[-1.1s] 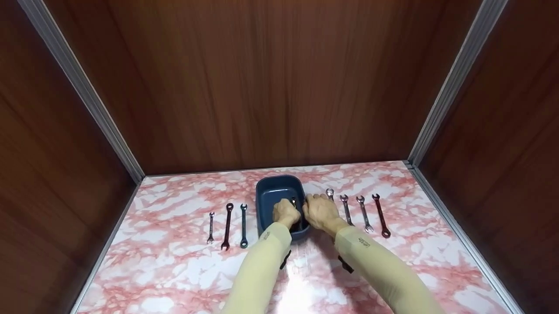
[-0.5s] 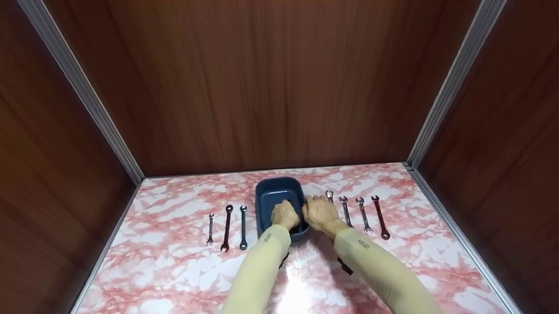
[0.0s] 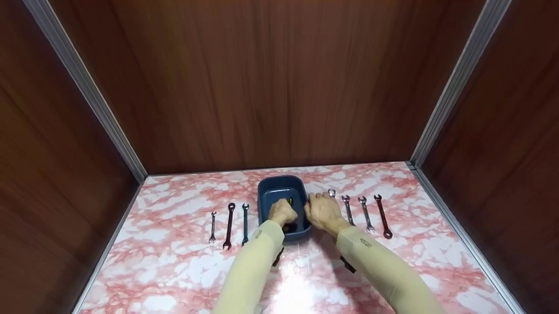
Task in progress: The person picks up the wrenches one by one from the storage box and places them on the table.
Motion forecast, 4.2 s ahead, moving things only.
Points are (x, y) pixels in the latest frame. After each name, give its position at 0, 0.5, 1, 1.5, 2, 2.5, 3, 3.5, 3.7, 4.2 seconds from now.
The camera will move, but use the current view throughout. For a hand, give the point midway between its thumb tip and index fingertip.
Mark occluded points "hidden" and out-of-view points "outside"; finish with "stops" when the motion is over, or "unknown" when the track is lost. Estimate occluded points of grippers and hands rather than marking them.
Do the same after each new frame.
gold wrench: (289, 215) (289, 209) (283, 206) (268, 201) (247, 200) (230, 202) (217, 211) (206, 222) (203, 227) hidden
left hand: (296, 210) (296, 204) (290, 201) (275, 194) (255, 194) (236, 197) (224, 206) (213, 217) (209, 220) unknown

